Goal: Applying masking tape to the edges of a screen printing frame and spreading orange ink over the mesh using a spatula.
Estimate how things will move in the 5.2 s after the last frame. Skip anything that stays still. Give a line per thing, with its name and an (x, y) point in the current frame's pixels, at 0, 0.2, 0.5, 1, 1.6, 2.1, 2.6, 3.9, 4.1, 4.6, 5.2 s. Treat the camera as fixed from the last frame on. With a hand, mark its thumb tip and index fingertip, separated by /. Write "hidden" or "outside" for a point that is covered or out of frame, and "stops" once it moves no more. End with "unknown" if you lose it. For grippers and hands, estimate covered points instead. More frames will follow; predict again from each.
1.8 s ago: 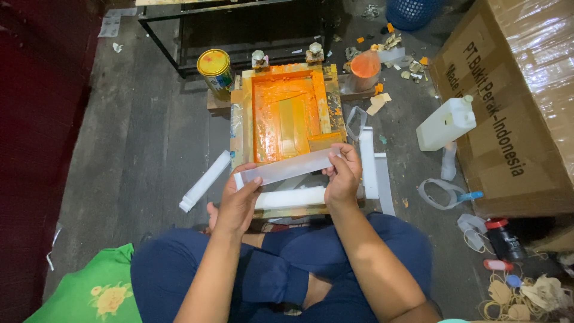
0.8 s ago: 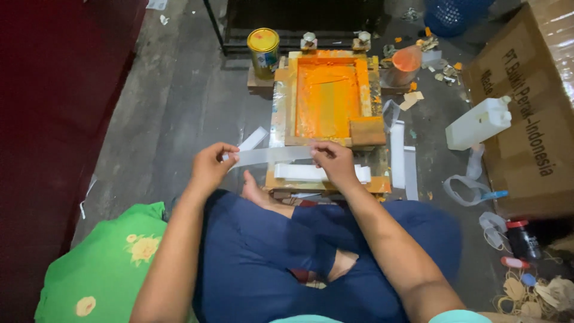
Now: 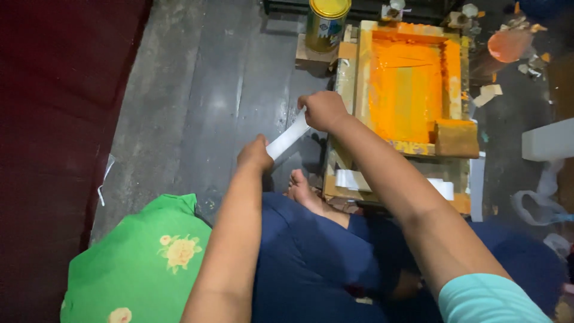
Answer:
translucent white plastic strip: (288, 136) (288, 137) (287, 138) (287, 139) (289, 138) (294, 149) stops
translucent white plastic strip: hidden hidden hidden hidden hidden hidden hidden (386, 182) (388, 183) (401, 174) (405, 140)
left hand: (267, 158)/(265, 147) (265, 160)/(263, 149) (263, 161)/(260, 150) (262, 162)/(261, 156) (283, 152)/(258, 145) (280, 127)/(260, 118) (348, 146)/(328, 110) (365, 190)/(362, 172) (366, 191)/(363, 172) (371, 180)/(374, 162) (356, 140)/(349, 119)
right hand: (310, 112)/(306, 109) (309, 117)/(306, 113) (309, 117)/(305, 113) (313, 126)/(304, 115) (305, 120)/(299, 107) (335, 155)/(327, 136) (436, 170)/(451, 144) (416, 194)/(414, 177) (417, 195)/(415, 177) (437, 186)/(431, 166) (443, 152)/(453, 129)

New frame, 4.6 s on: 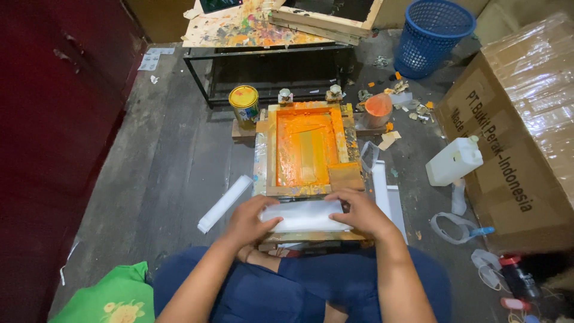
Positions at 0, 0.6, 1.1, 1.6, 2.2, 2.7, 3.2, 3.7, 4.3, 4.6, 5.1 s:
translucent white plastic strip: (303, 211) (306, 182) (311, 183) (336, 199) (332, 201) (329, 197) (323, 192) (313, 187) (299, 185) (295, 188) (275, 202)
left hand: (279, 220)/(279, 204) (266, 188)/(261, 173) (269, 190)/(264, 176) (296, 207)/(289, 193) (294, 204)/(287, 190) (288, 201)/(283, 188) (285, 198)/(278, 185) (277, 192)/(269, 182) (263, 186)/(259, 180) (274, 189)/(271, 178) (299, 209)/(299, 204)
right hand: (332, 216)/(327, 200) (336, 187)/(342, 168) (325, 191)/(327, 189) (304, 206)/(304, 215) (310, 199)/(310, 211) (314, 192)/(313, 199) (323, 188)/(319, 187) (333, 183)/(327, 177) (338, 181)/(333, 174) (332, 187)/(330, 177) (311, 205)/(314, 195)

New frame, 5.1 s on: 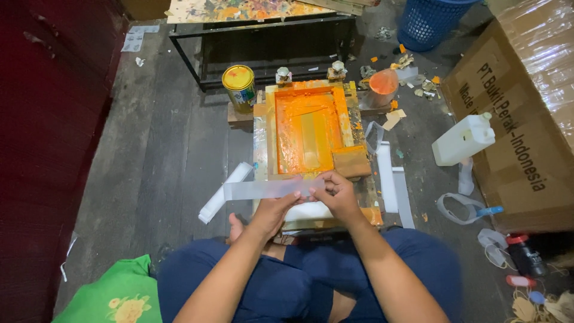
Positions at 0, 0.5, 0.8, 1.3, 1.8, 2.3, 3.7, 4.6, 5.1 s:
translucent white plastic strip: (274, 188) (275, 186) (283, 181) (294, 172) (302, 167) (303, 166) (323, 180) (337, 183) (329, 180)
left hand: (299, 195)/(299, 190) (298, 190)/(294, 187) (288, 183)/(284, 179) (274, 176)/(271, 172) (260, 169)/(258, 165) (261, 170)/(258, 166) (282, 189)/(277, 177) (290, 195)/(286, 182) (286, 190)/(282, 178)
right hand: (311, 190)/(313, 180) (312, 188)/(315, 180) (319, 182)/(323, 176) (331, 174)/(334, 169) (343, 166)/(341, 162) (348, 168)/(344, 160) (311, 185)/(310, 191) (309, 183)/(310, 192) (318, 179)/(315, 178)

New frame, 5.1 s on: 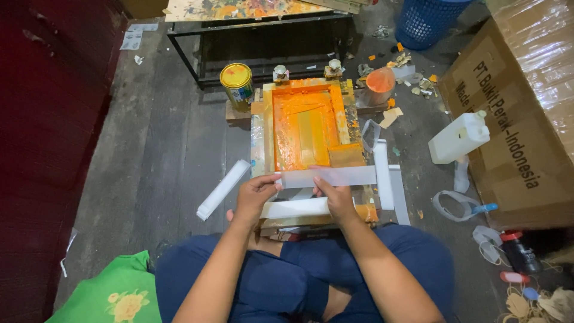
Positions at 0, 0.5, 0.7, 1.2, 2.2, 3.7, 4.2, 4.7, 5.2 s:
translucent white plastic strip: (326, 177) (322, 177) (317, 177) (300, 172) (295, 171) (271, 194) (277, 189) (287, 185) (298, 181)
left hand: (283, 187)/(279, 175) (277, 184)/(274, 172) (273, 182)/(269, 170) (258, 177)/(253, 165) (262, 175)/(258, 156) (300, 195)/(301, 181) (296, 193)/(293, 176) (294, 191)/(290, 174) (291, 190)/(287, 172)
right hand: (315, 176)/(312, 175) (319, 175)/(316, 167) (319, 175)/(316, 166) (328, 171)/(325, 162) (333, 170)/(331, 161) (303, 195)/(309, 197) (310, 187)/(317, 190) (321, 181)/(325, 183) (335, 172)/(337, 174)

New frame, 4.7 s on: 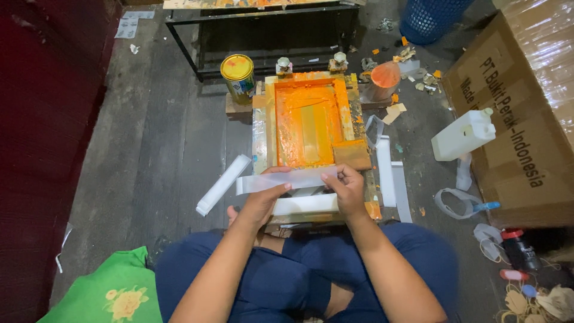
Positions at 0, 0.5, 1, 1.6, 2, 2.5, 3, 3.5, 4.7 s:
translucent white plastic strip: (288, 179) (299, 176) (312, 172) (322, 170) (324, 167) (320, 170) (306, 179) (307, 200) (307, 161)
wooden screen printing frame with orange ink: (309, 121) (309, 121) (309, 121) (309, 121) (309, 121) (309, 121) (309, 123) (308, 123) (311, 101)
left hand: (296, 186)/(291, 169) (292, 185)/(288, 167) (292, 183)/(286, 167) (293, 183)/(292, 171) (301, 193)/(300, 179) (305, 206)/(305, 194) (294, 202)/(294, 188) (290, 217)/(294, 202) (308, 195)/(306, 182)
right hand: (322, 175)/(326, 178) (336, 167)/(339, 169) (349, 161)/(350, 166) (347, 156)/(352, 154) (336, 164)/(347, 150) (332, 162)/(330, 152) (332, 177)/(330, 136) (338, 174)/(335, 147) (339, 138)/(353, 110)

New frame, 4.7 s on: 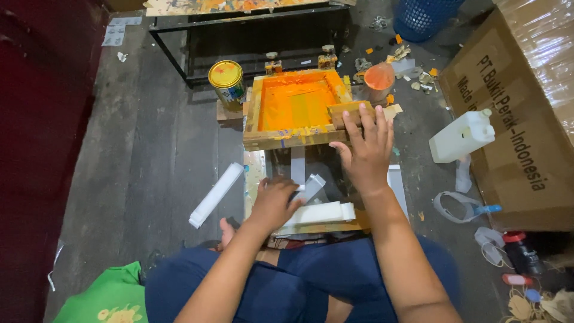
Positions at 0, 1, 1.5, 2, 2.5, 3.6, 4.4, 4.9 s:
wooden screen printing frame with orange ink: (299, 105) (296, 112) (296, 127) stops
wooden squeegee: (350, 115) (350, 115) (341, 158) (323, 144) (303, 134) (305, 131) (308, 167) (304, 132)
left hand: (301, 201)/(299, 188) (306, 207)/(304, 185) (286, 205)/(286, 185) (279, 179)/(271, 155) (281, 177)/(269, 151) (282, 173)/(270, 152) (282, 187)/(271, 162) (283, 181)/(271, 157)
right hand: (330, 142)/(343, 113) (328, 157)/(338, 127) (329, 181)/(325, 146) (324, 150)/(313, 141) (305, 152)/(297, 125) (308, 134)/(304, 130) (314, 169)/(305, 158) (309, 137)/(303, 129)

